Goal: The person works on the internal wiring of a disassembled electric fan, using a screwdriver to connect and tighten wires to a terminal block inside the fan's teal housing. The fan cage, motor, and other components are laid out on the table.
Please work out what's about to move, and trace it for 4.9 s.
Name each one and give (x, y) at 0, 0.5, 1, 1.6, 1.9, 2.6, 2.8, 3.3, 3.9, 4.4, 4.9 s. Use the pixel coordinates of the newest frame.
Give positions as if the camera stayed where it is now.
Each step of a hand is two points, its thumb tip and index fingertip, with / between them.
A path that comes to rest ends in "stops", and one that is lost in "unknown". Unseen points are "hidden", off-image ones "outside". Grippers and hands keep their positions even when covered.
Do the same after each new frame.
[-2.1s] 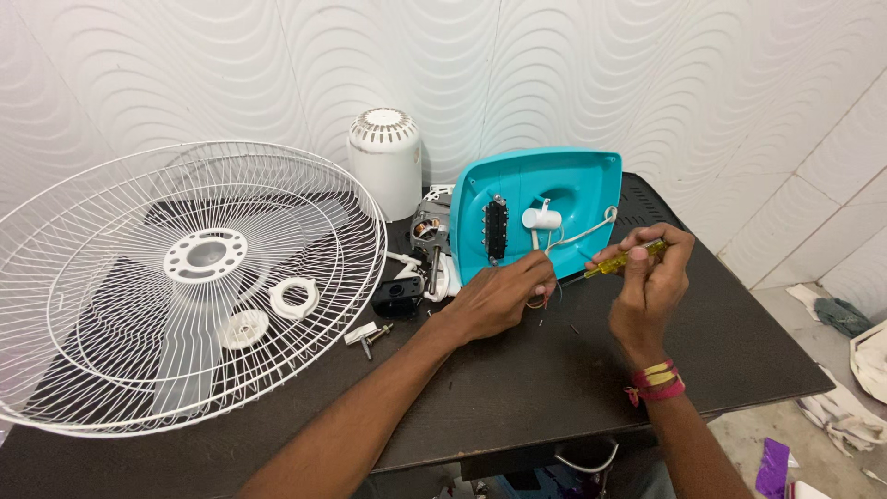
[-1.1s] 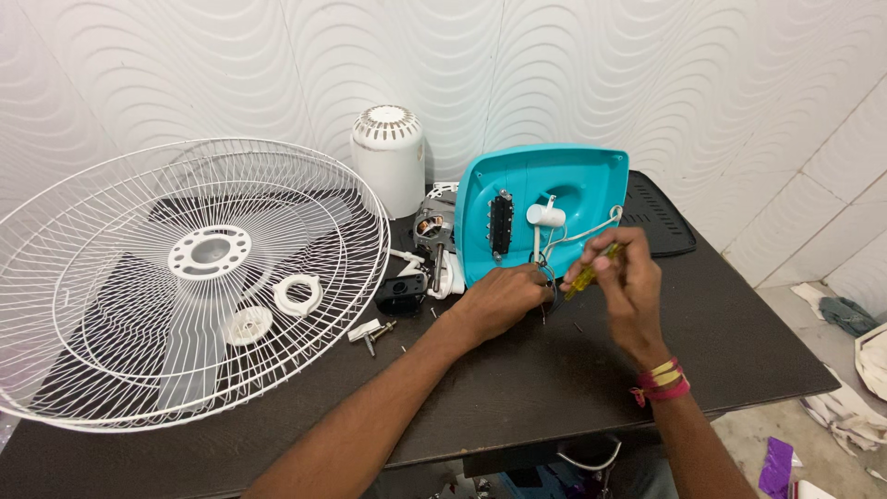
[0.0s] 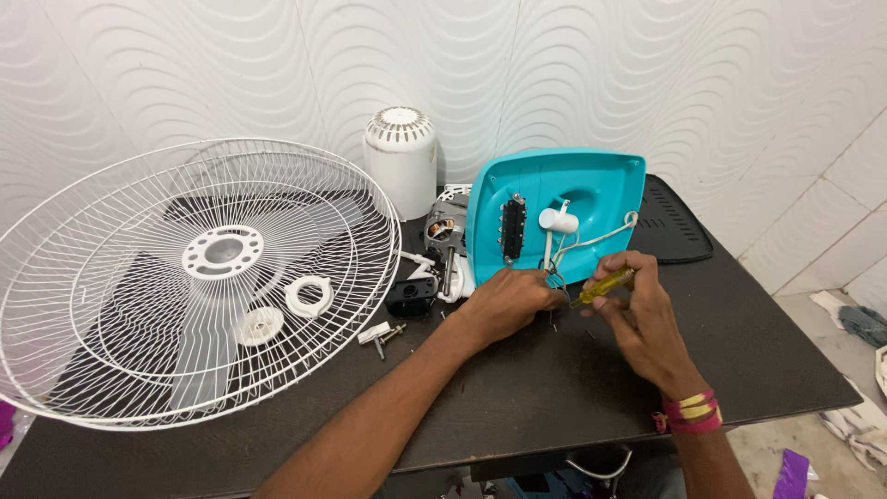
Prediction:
yellow-handled screwdriver: (596, 290) (603, 285) (596, 288) (592, 287) (590, 286) (582, 283) (575, 281) (575, 278) (586, 279) stops
right hand: (595, 295)/(608, 267) (604, 285)/(622, 256) (594, 290)/(620, 239) (592, 290)/(627, 230) (589, 292)/(623, 230) (580, 294)/(588, 236) (571, 292)/(575, 239) (562, 288)/(572, 247) (571, 282)/(590, 234) (586, 281)/(608, 227) (586, 281)/(612, 227)

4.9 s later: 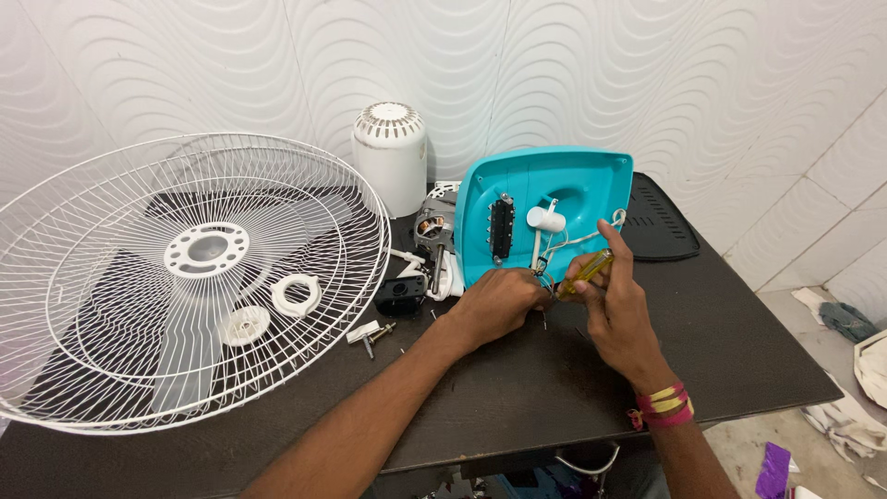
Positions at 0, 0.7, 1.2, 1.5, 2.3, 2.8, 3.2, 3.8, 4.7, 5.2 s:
yellow-handled screwdriver: (579, 277) (576, 275) (573, 275) (574, 275) (587, 289) (600, 287) (587, 310) (581, 333) stops
left hand: (533, 306)/(540, 309) (527, 303)/(540, 306) (529, 304)/(541, 309) (527, 304)/(538, 306) (534, 306)/(537, 309) (542, 309)/(533, 309) (545, 301)/(539, 294) (549, 289)/(543, 284) stops
right hand: (576, 279)/(603, 225) (570, 284)/(586, 229) (554, 283)/(575, 250) (551, 280)/(578, 248) (551, 289)/(579, 288) (588, 266)/(604, 292) (571, 281)/(603, 318) (564, 293)/(564, 283) (565, 286)/(558, 289) (559, 290)/(562, 283)

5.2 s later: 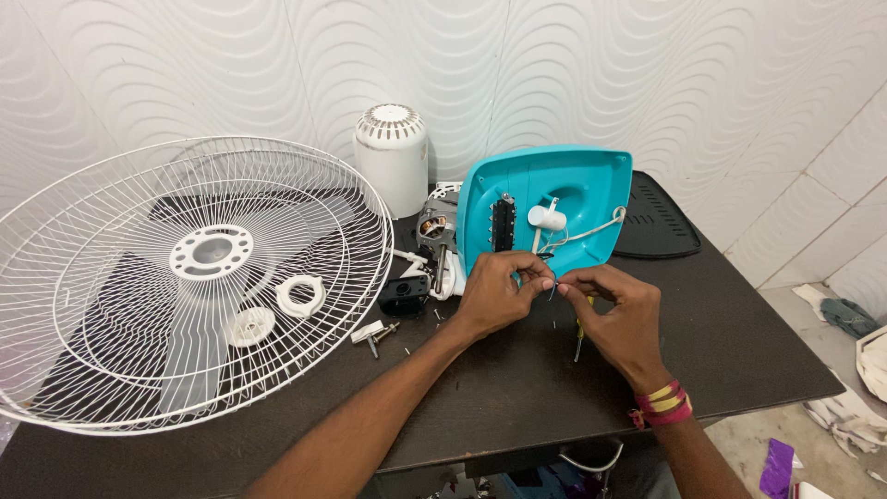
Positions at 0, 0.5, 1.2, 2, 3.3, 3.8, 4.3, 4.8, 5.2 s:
right hand: (560, 287)/(564, 279) (560, 287)/(565, 280) (562, 287)/(567, 280) (568, 282)/(570, 291) (562, 293)/(564, 286) (559, 298)/(556, 283) (557, 300)/(559, 291) (555, 300)/(564, 298) (564, 295)/(568, 263)

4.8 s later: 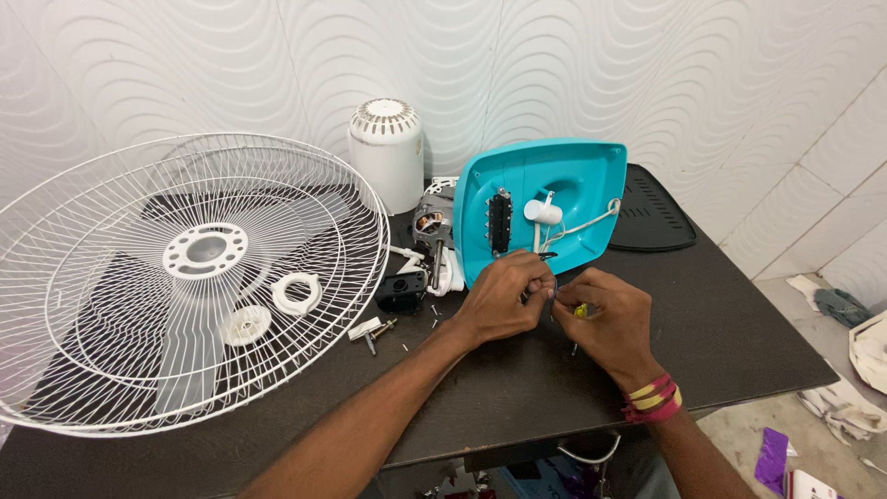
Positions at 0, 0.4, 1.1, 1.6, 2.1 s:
right hand: (552, 297)/(560, 295) (560, 292)/(564, 260) (556, 293)/(560, 274) (559, 289)/(562, 281) (560, 290)/(563, 281)

